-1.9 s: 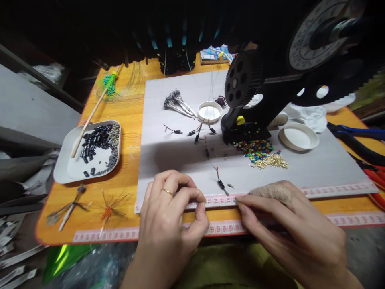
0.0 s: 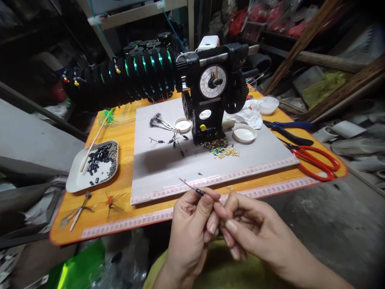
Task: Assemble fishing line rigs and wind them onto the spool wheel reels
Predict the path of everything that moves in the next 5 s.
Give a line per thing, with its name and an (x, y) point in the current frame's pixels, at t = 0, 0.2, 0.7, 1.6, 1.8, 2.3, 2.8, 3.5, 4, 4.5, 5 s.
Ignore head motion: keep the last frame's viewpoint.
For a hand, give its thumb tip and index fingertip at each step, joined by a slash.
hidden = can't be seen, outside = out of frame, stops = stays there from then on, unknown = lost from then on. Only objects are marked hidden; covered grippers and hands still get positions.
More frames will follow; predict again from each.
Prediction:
fishing line rig with black sinker: (199, 192) (196, 196) (191, 198) (182, 192) (190, 194) (199, 183) (185, 191) (187, 210) (191, 196) (191, 202) (195, 200)
left hand: (214, 193)/(219, 196) (209, 196)/(215, 199) (206, 200)/(211, 205) (194, 192)/(199, 193) (200, 196)/(212, 199) (199, 218)/(205, 211) (198, 217)/(202, 224) (198, 242)/(198, 254) (192, 227)/(199, 231) (198, 221)/(200, 227) (206, 220)/(200, 209)
right hand: (220, 226)/(227, 228) (218, 220)/(225, 229) (216, 228)/(214, 232) (234, 223)/(230, 236) (238, 223)/(236, 233) (220, 233)/(223, 248) (216, 240)/(218, 255) (217, 238)/(205, 250) (212, 229)/(200, 227) (214, 223)/(208, 217) (308, 160)/(308, 145)

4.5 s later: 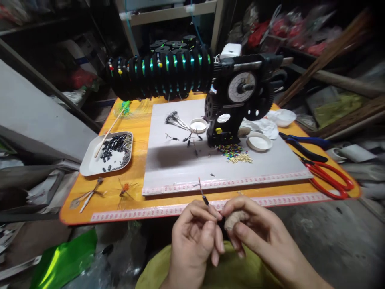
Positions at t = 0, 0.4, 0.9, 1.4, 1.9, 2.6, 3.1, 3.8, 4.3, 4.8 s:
fishing line rig with black sinker: (205, 200) (205, 199) (197, 194) (200, 195) (199, 197) (199, 197) (197, 197) (208, 202) (215, 198) (207, 184)
red-handled scissors: (325, 175) (325, 175) (296, 212) (260, 258) (241, 261) (240, 260) (274, 229) (338, 170) stops
fishing line rig with black sinker: (185, 140) (185, 140) (185, 140) (185, 140) (185, 140) (185, 140) (185, 140) (185, 140) (185, 140) (181, 162)
left hand: (212, 219)/(214, 224) (222, 218)/(212, 208) (201, 213)/(207, 218) (198, 213)/(208, 221) (197, 215)/(206, 224) (196, 213)/(205, 223) (195, 214)/(204, 224) (212, 223)/(212, 220) (214, 220)/(218, 239) (189, 116)/(184, 107)
right hand: (229, 222)/(220, 217) (324, 175)/(326, 161) unknown

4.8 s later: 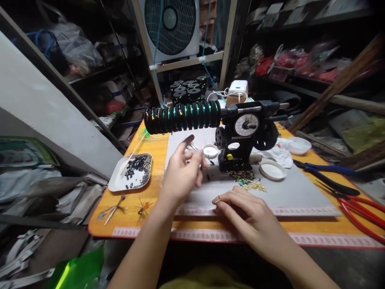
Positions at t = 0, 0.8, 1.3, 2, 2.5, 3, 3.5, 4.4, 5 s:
fishing line rig with black sinker: (221, 210) (210, 186) stops
fishing line rig with black sinker: (194, 185) (186, 226) (199, 219) (217, 210) (211, 207) (212, 208) (212, 208) hidden (201, 201)
left hand: (204, 149)/(199, 139) (185, 229)/(199, 223) (115, 196)/(124, 196) (131, 175)/(131, 176) (199, 247)/(198, 247) (202, 246)/(197, 242) (203, 248)/(198, 238) unknown
right hand: (221, 204)/(217, 211) (222, 233)/(204, 222) unknown

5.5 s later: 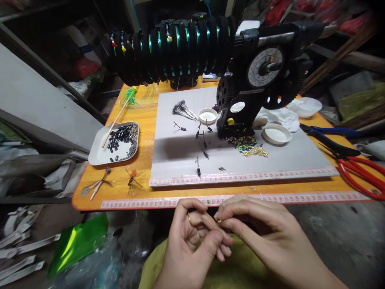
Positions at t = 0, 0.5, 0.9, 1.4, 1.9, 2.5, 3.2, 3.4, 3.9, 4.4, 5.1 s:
fishing line rig with black sinker: (199, 172) (200, 168) (200, 167) (201, 180) (207, 185) (210, 188) (210, 174) (215, 176) (220, 185) (206, 185) (191, 174)
small gold swivel: (220, 221) (217, 225) hidden hidden hidden hidden (224, 210) (225, 210) (227, 211) (229, 212) (225, 203)
left hand: (225, 228)/(205, 214) (221, 224)/(202, 216) (218, 233)/(214, 222) (214, 223)/(225, 226) (221, 226)/(216, 213) (222, 235)/(220, 225) (207, 212)/(205, 209) (205, 207)/(201, 207) (235, 213)/(253, 199) (218, 209)/(226, 215) (207, 196)/(212, 197)
right hand: (226, 217)/(221, 224) (231, 226)/(219, 228) (229, 227)/(225, 238) (244, 235)/(250, 252) (225, 220)/(233, 218) (226, 220)/(235, 222) (240, 209)/(236, 206) (237, 216)/(239, 214) (257, 221)/(273, 228) (241, 203)/(252, 204) (236, 203)/(237, 211)

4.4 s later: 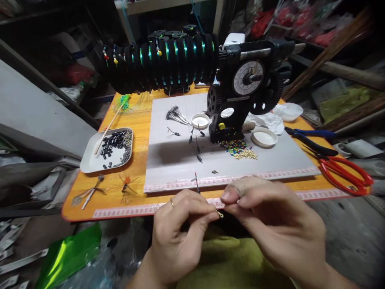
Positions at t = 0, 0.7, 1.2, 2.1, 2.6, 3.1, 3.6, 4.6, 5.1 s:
fishing line rig with black sinker: (198, 189) (185, 179) (196, 183) (196, 183) (197, 183) (192, 182) (196, 182) (192, 186) (198, 188)
small gold swivel: (221, 214) (217, 206) (214, 201) (217, 200) hidden hidden hidden hidden hidden
left hand: (211, 213)/(217, 218) (200, 200)/(205, 201) (210, 204)/(216, 206) (211, 202)/(217, 204) (206, 193)/(207, 200) (205, 203)/(207, 201) (203, 197)/(204, 201) (199, 205)/(201, 207) (206, 210)/(212, 206)
right hand: (232, 205)/(240, 206) (229, 205)/(229, 214) (227, 217)/(231, 226) (225, 209)/(227, 210) (217, 198)/(208, 195) (213, 203)/(212, 212) (212, 199)/(206, 200) (220, 200)/(217, 202) (222, 205)/(222, 211)

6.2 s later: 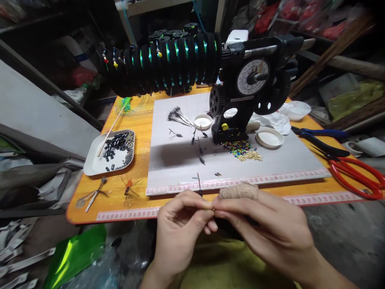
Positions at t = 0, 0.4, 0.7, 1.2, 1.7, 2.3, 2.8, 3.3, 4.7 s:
fishing line rig with black sinker: (200, 192) (192, 175) (206, 163) (207, 164) (207, 164) (208, 165) (209, 166) (212, 184) (218, 200)
left hand: (214, 209)/(214, 211) (199, 192)/(211, 189) (197, 191)/(205, 183) (197, 184)/(201, 186) (195, 187)/(199, 188) (194, 187)/(199, 188) (194, 187)/(198, 187) (201, 219)/(211, 221) (240, 210)/(255, 225)
right hand: (225, 210)/(213, 208) (222, 189)/(216, 190) (220, 184)/(217, 185) (221, 186)/(219, 186) (221, 186)/(219, 187) (231, 184)/(228, 184) (230, 183)/(227, 184) (232, 206)/(235, 209) (247, 251)/(248, 264)

